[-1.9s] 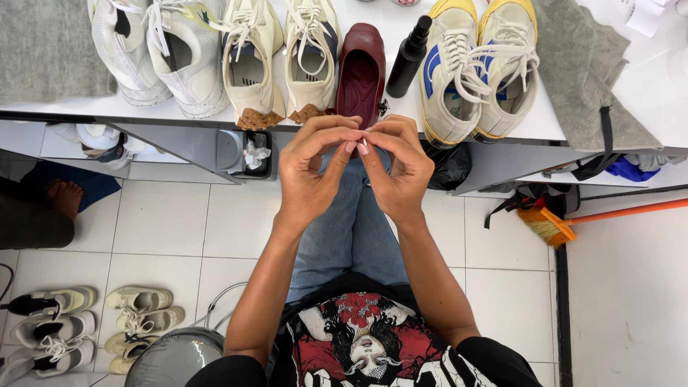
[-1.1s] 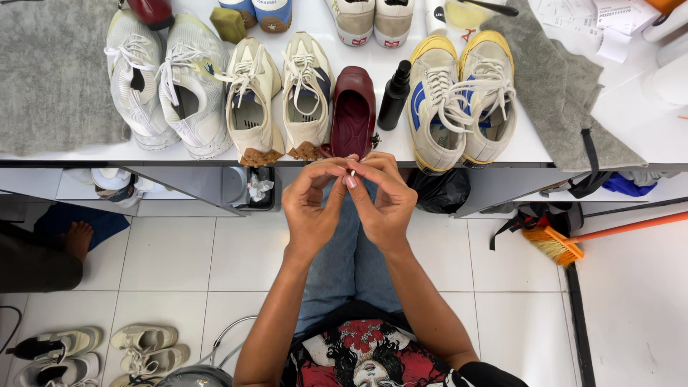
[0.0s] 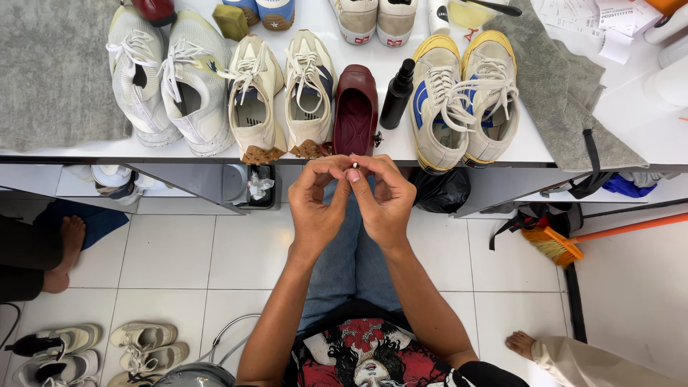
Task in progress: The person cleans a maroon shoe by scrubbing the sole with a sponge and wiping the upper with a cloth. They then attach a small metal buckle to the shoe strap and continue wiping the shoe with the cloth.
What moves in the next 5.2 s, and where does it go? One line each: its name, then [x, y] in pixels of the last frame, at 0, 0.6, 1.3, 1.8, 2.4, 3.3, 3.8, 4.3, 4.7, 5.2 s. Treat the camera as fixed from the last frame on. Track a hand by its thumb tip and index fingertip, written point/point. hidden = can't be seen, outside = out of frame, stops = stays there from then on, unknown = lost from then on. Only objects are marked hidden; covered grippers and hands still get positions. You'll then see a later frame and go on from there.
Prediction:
left hand: [353, 177]/[346, 183] [356, 178]/[341, 200] [356, 177]/[340, 205] [356, 179]/[342, 206] [353, 173]/[348, 191] [358, 186]/[362, 161] [369, 188]/[373, 169] stops
right hand: [351, 176]/[354, 162] [355, 178]/[358, 164] [354, 178]/[357, 166] [354, 179]/[357, 167] [359, 171]/[364, 162] [359, 162]/[341, 147] [359, 161]/[341, 151] stops

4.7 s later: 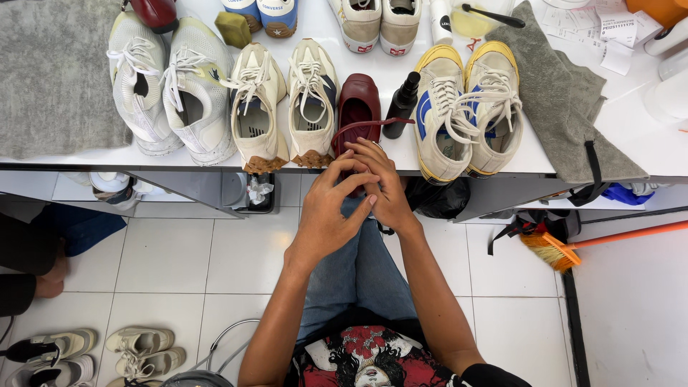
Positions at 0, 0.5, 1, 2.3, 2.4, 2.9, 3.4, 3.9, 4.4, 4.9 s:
left hand: [375, 200]/[379, 185] [375, 199]/[379, 184] [361, 195]/[380, 183] [362, 193]/[363, 171] [361, 195]/[365, 174] [365, 197]/[368, 175] stops
right hand: [364, 173]/[344, 165] [363, 174]/[344, 164] [366, 173]/[346, 169] [363, 167]/[359, 176] [366, 165]/[364, 171] [367, 162]/[357, 153] [365, 163]/[356, 153] [365, 163]/[356, 151] [367, 162]/[356, 153] [365, 166]/[354, 158]

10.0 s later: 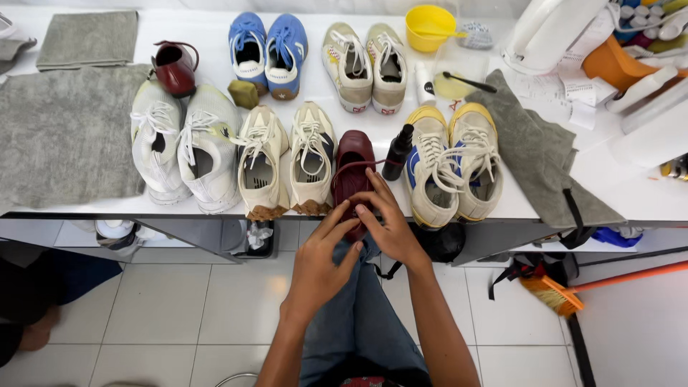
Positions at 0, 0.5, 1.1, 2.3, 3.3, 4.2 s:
maroon leather shoe with strap: [353, 182] [353, 182] [353, 182] [356, 188] [379, 234] [339, 251]
left hand: [361, 248]/[362, 229] [358, 245]/[361, 226] [361, 251]/[364, 231] [361, 229]/[363, 204] [324, 251]/[335, 208] [303, 206]/[341, 176]
right hand: [359, 211]/[350, 204] [359, 210]/[350, 203] [362, 217]/[351, 208] [373, 228]/[368, 209] [427, 283]/[402, 246] [532, 194]/[526, 192]

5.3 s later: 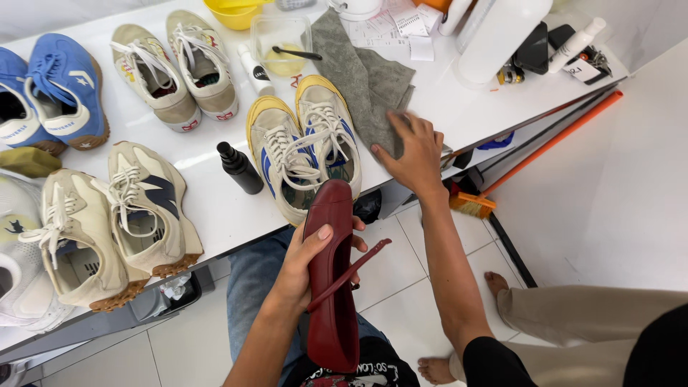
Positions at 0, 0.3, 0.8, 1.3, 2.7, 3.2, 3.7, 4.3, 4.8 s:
maroon leather shoe with strap: [331, 275] [316, 263] [300, 342] [274, 354] [186, 320] [180, 298] [192, 333] [156, 343] [162, 326]
grey cleaning cloth: [371, 91] [392, 91] [293, 244] [291, 259] [237, 318] [217, 320] [293, 363] [226, 382] [239, 370]
left hand: [331, 234]/[352, 219] [300, 224]/[326, 196] [276, 288]/[300, 217] [270, 385]/[283, 257] [141, 338]/[133, 270] [141, 346]/[151, 264] [94, 340]/[134, 258] [168, 355]/[102, 289] [131, 347]/[97, 272]
right hand: [372, 152]/[389, 122] [422, 91]/[438, 78] [281, 308]/[331, 254] [336, 240]/[346, 184] outside/[231, 385] outside/[196, 373] [371, 364]/[369, 366] [224, 368]/[228, 338] [237, 368]/[244, 341]

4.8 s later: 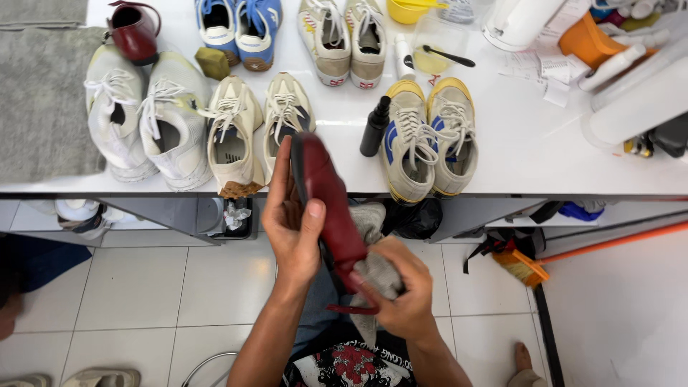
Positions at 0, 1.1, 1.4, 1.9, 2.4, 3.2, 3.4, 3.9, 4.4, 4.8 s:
maroon leather shoe with strap: [328, 213] [307, 154] [332, 156] [330, 157] [329, 169] [324, 172] [296, 174] [350, 201] [353, 264] [340, 258]
grey cleaning cloth: [374, 274] [390, 227] [377, 215] [376, 213] [370, 221] [366, 225] [357, 235] [395, 267] [398, 256] [392, 268]
left hand: [318, 213]/[291, 154] [327, 226]/[286, 169] [326, 234]/[302, 177] [316, 219]/[292, 177] [313, 230]/[294, 184] [316, 234]/[296, 186] [279, 218]/[257, 178] [340, 233]/[330, 193] [392, 322]/[376, 239] [351, 292]/[353, 232]
right hand: [353, 279]/[363, 262] [354, 302]/[359, 266] [331, 273]/[340, 220] [332, 291]/[329, 246] [338, 302]/[336, 249] [332, 261]/[338, 203] [318, 312]/[318, 264] [400, 308]/[392, 258] [433, 238]/[391, 248] [412, 273]/[390, 225]

